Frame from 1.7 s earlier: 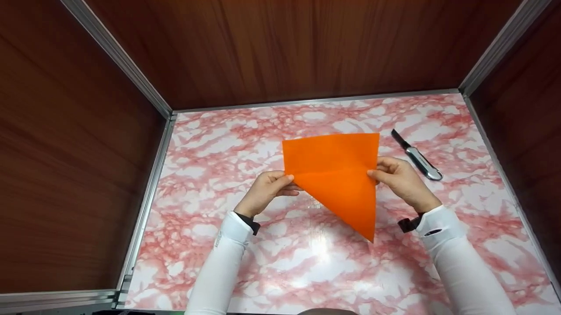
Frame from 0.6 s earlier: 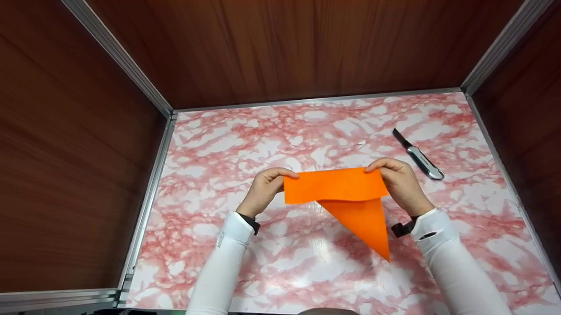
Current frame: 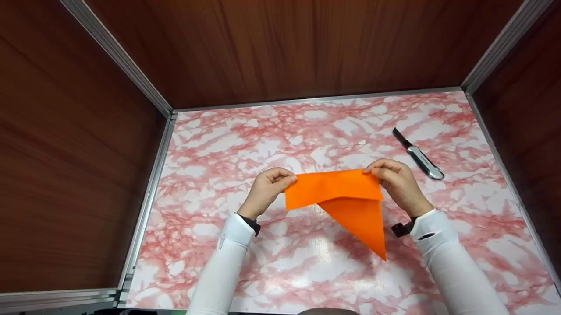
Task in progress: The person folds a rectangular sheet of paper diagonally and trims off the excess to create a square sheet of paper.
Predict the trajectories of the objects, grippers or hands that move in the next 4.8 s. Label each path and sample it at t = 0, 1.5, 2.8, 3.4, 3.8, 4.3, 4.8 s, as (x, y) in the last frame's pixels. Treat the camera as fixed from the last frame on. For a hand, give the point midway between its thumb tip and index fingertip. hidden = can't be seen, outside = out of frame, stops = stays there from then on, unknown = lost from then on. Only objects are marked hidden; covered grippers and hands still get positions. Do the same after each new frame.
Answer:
orange paper sheet: (345, 198) (331, 191) (320, 197) stops
left hand: (300, 176) (298, 169) (331, 180) (330, 180) (324, 182) stops
right hand: (372, 169) (361, 171) (337, 177) (334, 179) (337, 178) stops

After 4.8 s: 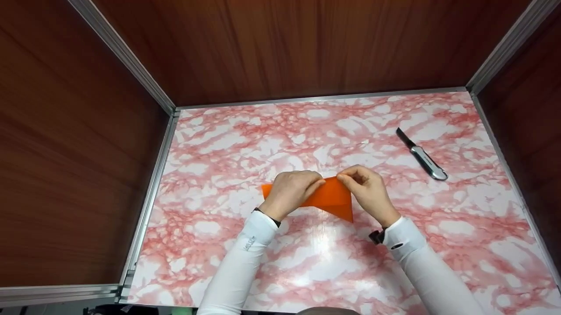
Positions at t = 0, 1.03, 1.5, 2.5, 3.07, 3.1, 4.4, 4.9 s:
left hand: (327, 182) (322, 181) (320, 183) (318, 184) (317, 184) (317, 184) (314, 186) (310, 185)
right hand: (342, 175) (339, 184) (340, 184) (340, 186) (340, 186) (340, 186) (346, 184) (348, 186)

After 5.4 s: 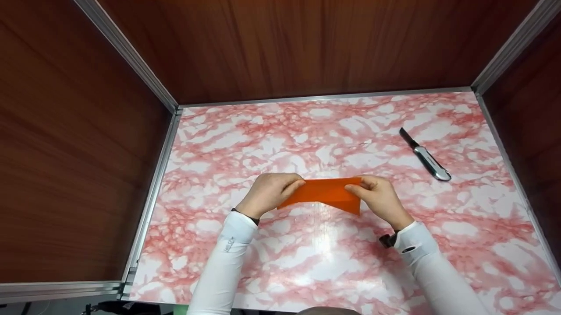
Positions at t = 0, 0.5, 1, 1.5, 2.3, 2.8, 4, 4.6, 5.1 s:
left hand: (308, 183) (304, 183) (302, 182) (299, 181) (295, 180) (292, 179) (334, 180) stops
right hand: (351, 185) (357, 187) (355, 184) (358, 185) (364, 185) (363, 184) (330, 184) (336, 180) (336, 179)

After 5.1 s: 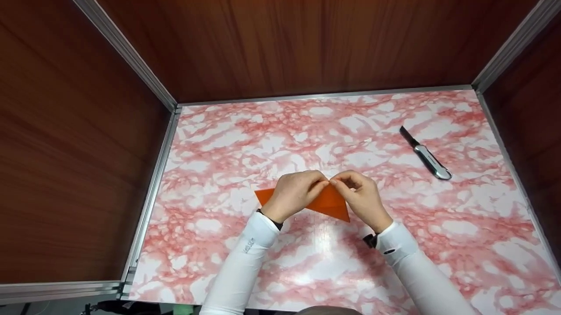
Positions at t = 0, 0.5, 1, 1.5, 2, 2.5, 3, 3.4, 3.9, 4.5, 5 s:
orange paper sheet: (321, 199) (321, 198) (321, 198) (325, 193) (333, 184) (332, 185) (333, 188) (335, 191) (332, 197) stops
left hand: (332, 182) (329, 183) (328, 185) (316, 187) (300, 185) (294, 182) (292, 174) (293, 170) (291, 174) (322, 195) (343, 214)
right hand: (336, 178) (337, 180) (333, 180) (343, 177) (364, 168) (368, 168) (369, 166) (366, 165) (360, 171) stops

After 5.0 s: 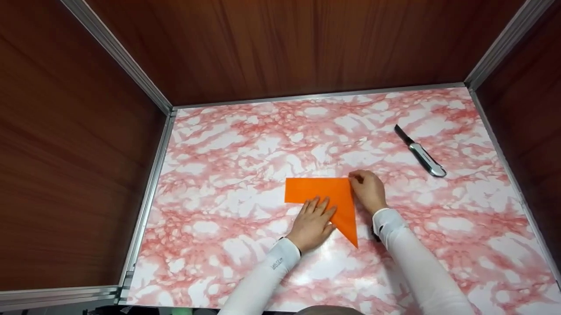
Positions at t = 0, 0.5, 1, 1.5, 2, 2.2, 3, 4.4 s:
orange paper sheet: (328, 196) (328, 195) (324, 192) (323, 187) (325, 186) (325, 186) hidden (327, 185)
silver and black utility knife: (422, 153) (422, 153) (422, 153) (422, 153) (422, 153) (422, 153) (422, 153) (376, 169)
left hand: (340, 213) (339, 210) (335, 206) (330, 200) (326, 197) unknown
right hand: (353, 173) (345, 192) (346, 196) (343, 205) (337, 207) (337, 206) (394, 166) (383, 178)

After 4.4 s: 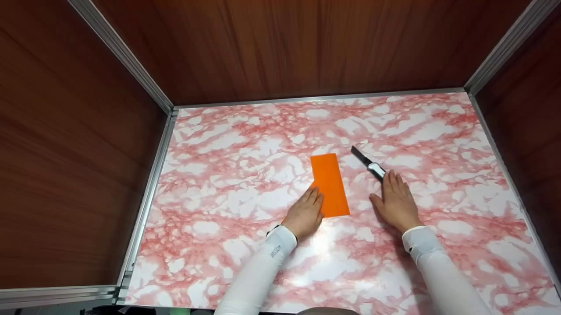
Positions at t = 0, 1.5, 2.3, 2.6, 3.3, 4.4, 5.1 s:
orange paper sheet: (328, 186) (325, 185) (313, 182) stops
silver and black utility knife: (378, 171) (368, 178) (361, 194) (359, 197) (358, 198) (364, 198) (368, 209)
left hand: (327, 200) (327, 200) (321, 195) (322, 195) (323, 192) (317, 186) (324, 188)
right hand: (383, 181) (375, 183) (367, 198) (365, 200) (365, 202) (370, 203) (376, 207)

